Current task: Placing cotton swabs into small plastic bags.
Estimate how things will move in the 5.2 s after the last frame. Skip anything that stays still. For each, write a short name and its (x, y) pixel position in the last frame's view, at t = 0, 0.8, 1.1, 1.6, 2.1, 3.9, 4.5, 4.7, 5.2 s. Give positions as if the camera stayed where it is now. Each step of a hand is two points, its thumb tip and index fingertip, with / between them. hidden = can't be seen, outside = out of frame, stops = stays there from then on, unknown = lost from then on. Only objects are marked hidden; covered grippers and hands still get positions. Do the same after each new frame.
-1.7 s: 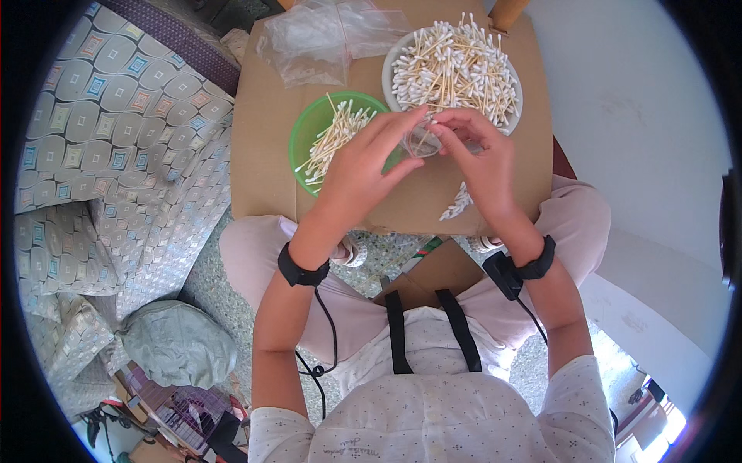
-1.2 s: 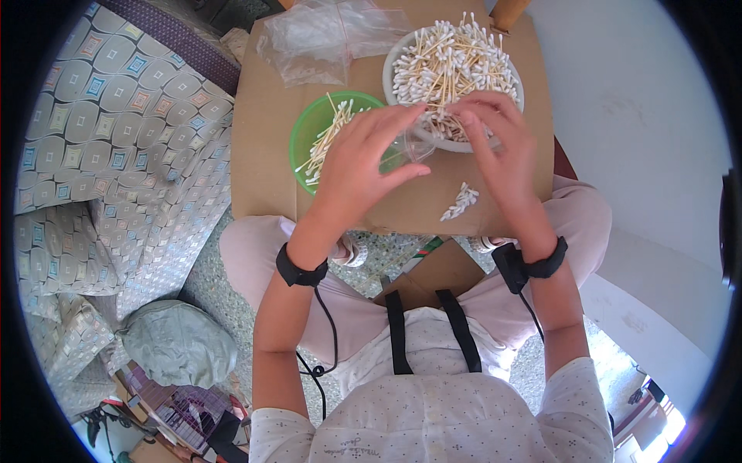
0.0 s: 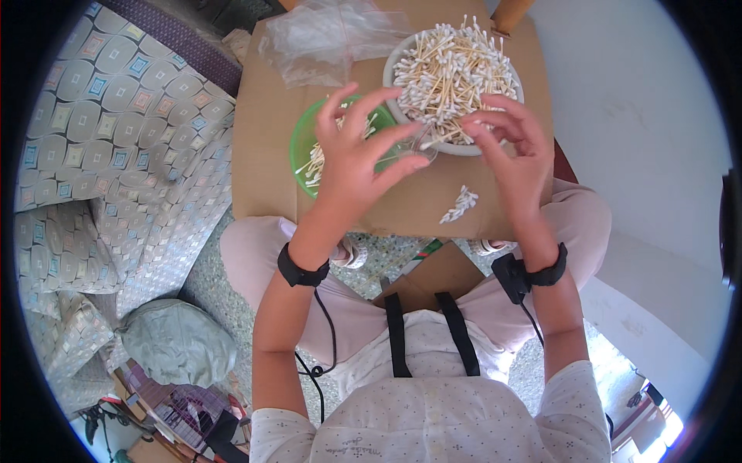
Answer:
wooden cotton swab: (449, 134) (409, 135) (412, 145) (425, 126) (455, 121) (489, 176) (460, 173) (468, 171) (455, 165)
left hand: (416, 158)/(411, 127) (399, 146)/(388, 139) (408, 145)/(399, 140) (406, 145)/(413, 128) (428, 288)/(419, 276) (442, 299)/(449, 267) (432, 186)/(430, 174) (441, 184)/(439, 174) (429, 190)/(426, 181)
right hand: (473, 125)/(484, 98) (435, 147)/(426, 135) (412, 184)/(413, 169) (444, 129)/(438, 124) (472, 127)/(468, 120) (503, 185)/(508, 182) (476, 178)/(472, 168) (478, 179)/(476, 158) (496, 238)/(494, 196)

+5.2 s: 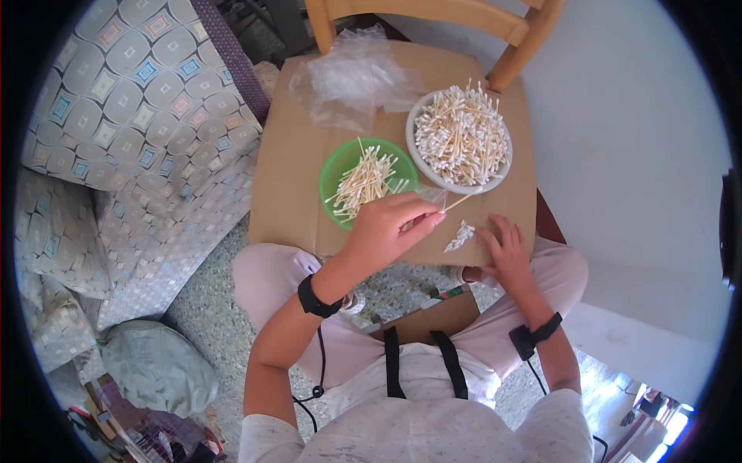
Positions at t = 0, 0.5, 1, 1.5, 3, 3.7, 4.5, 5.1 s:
small clear plastic bag: (427, 196) (427, 196) (427, 196) (427, 196) (427, 196) (438, 183) (443, 173) (458, 180)
wooden cotton swab: (458, 201) (456, 195) (459, 209) (443, 216) (457, 185) (450, 177) (442, 167) hidden
left hand: (437, 222)/(434, 215) (436, 214)/(436, 207) (434, 221)/(433, 215) (434, 208)/(436, 205) (428, 216)/(436, 173) (428, 197)/(426, 155) (409, 176)/(402, 152) (422, 181)/(424, 157)
right hand: (483, 272)/(483, 233) (497, 236)/(501, 206) (465, 212)/(454, 207) (447, 222)/(438, 213) (467, 180)/(472, 176) (434, 198)/(430, 185) (462, 174)/(457, 166) (484, 170)/(480, 162)

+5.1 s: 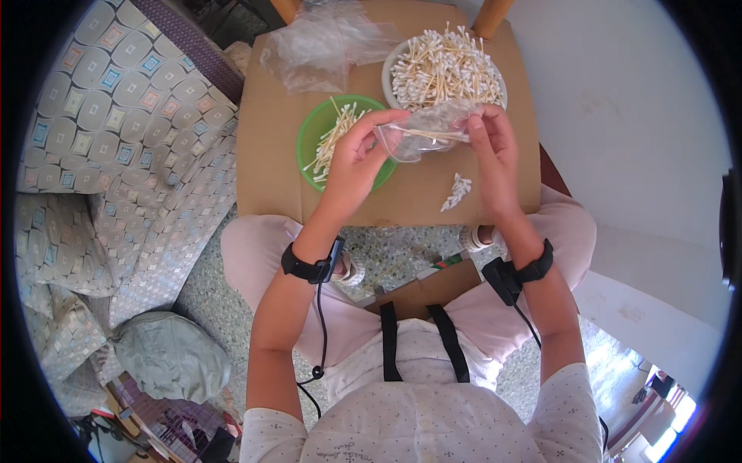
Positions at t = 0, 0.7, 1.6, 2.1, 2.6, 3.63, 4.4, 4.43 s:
small clear plastic bag: (427, 130) (387, 167) (421, 129) (409, 128) (407, 132) (411, 136) (425, 164) (426, 164)
left hand: (401, 139)/(403, 113) (387, 132)/(396, 95) (421, 158)/(413, 139) (407, 143)/(402, 138) (399, 143)/(392, 117) (399, 156)/(390, 149) (409, 158)/(400, 122) (410, 158)/(403, 122)
right hand: (473, 122)/(467, 114) (400, 212)/(392, 155) (411, 175)/(427, 136) (430, 149)/(425, 141) (437, 143)/(433, 137) (423, 159)/(423, 128) (452, 148)/(451, 138) (452, 148)/(451, 138)

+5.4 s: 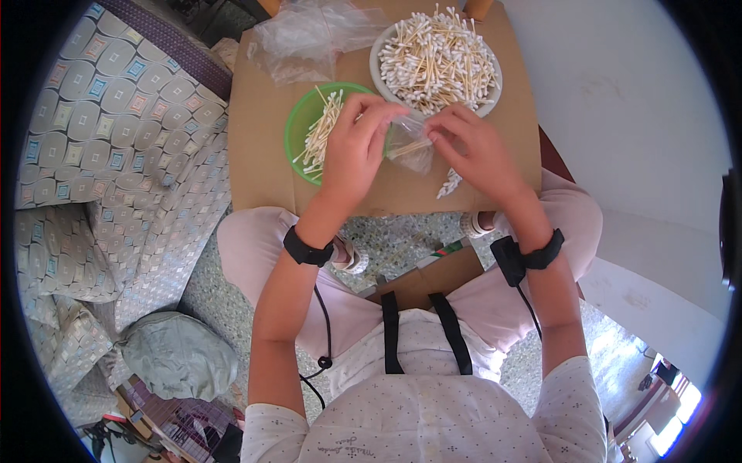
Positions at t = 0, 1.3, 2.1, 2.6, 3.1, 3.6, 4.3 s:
wooden cotton swab: hidden hidden hidden hidden (385, 124) (382, 125) (407, 118)
left hand: (389, 119)/(397, 111) (393, 125)/(400, 113) (400, 129)/(402, 107) (402, 152)/(400, 147) (375, 126)/(376, 120) (368, 127)/(373, 119) (391, 119)/(393, 110)
right hand: (438, 136)/(430, 125) (462, 111)/(470, 104) (466, 118)/(472, 114) (418, 132)/(418, 119) (410, 140)/(411, 128) (409, 132)/(410, 118) (431, 149)/(437, 132)

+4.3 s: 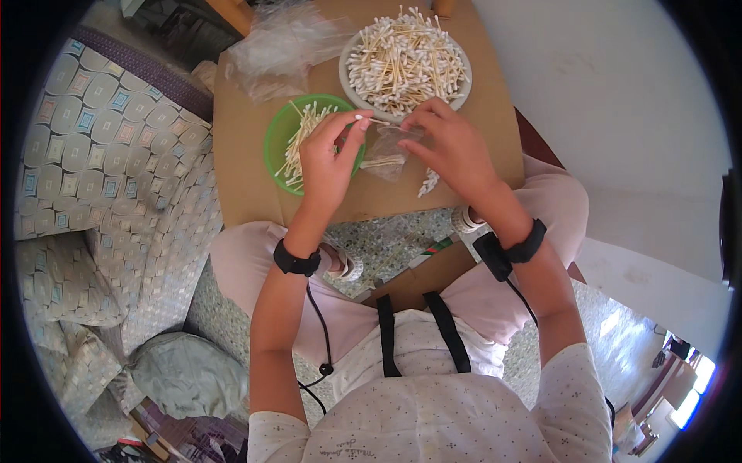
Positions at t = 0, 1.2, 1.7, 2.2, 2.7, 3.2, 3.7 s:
small clear plastic bag: (387, 153) (365, 113) (397, 106) (392, 112) (366, 139) (382, 136) (385, 121)
wooden cotton swab: (380, 122) (356, 118) hidden hidden hidden hidden hidden
left hand: (363, 124)/(366, 115) (330, 110)/(329, 103) (362, 125)/(362, 120) (361, 130)/(367, 114) (347, 133)/(351, 130) (357, 132)/(354, 123) (363, 136)/(355, 121)
right hand: (408, 149)/(411, 132) (398, 141)/(398, 117) (451, 94)/(442, 83) (422, 107)/(400, 94) (391, 154)/(392, 99) (382, 169)/(376, 138) (384, 133)/(382, 116)

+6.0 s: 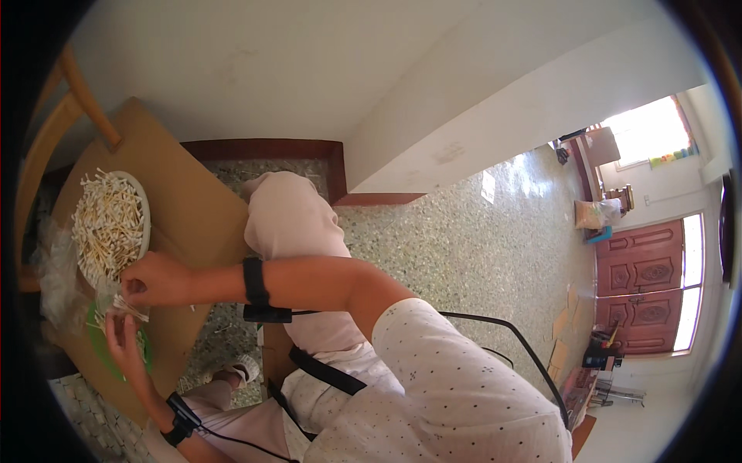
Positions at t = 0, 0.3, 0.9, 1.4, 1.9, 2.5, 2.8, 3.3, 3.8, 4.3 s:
small clear plastic bag: (123, 304) (119, 307) (128, 299) (135, 293) (146, 287) (136, 295) stops
left hand: (121, 320)/(119, 313) (121, 319)/(121, 314) (134, 320)/(131, 316) (133, 302)/(122, 291) (147, 303)/(134, 288) (139, 300)/(106, 281) (126, 303)/(100, 287) (132, 309)/(127, 300) (121, 311)/(117, 304) (117, 310)/(115, 300)
right hand: (134, 307)/(132, 295) (134, 305)/(134, 296) (140, 302)/(143, 295) (154, 288)/(150, 274) (147, 234)/(140, 219) (143, 226)/(142, 217) (132, 217)/(127, 206) (132, 276)/(124, 269) (139, 295)/(132, 289) (133, 279)/(126, 265)

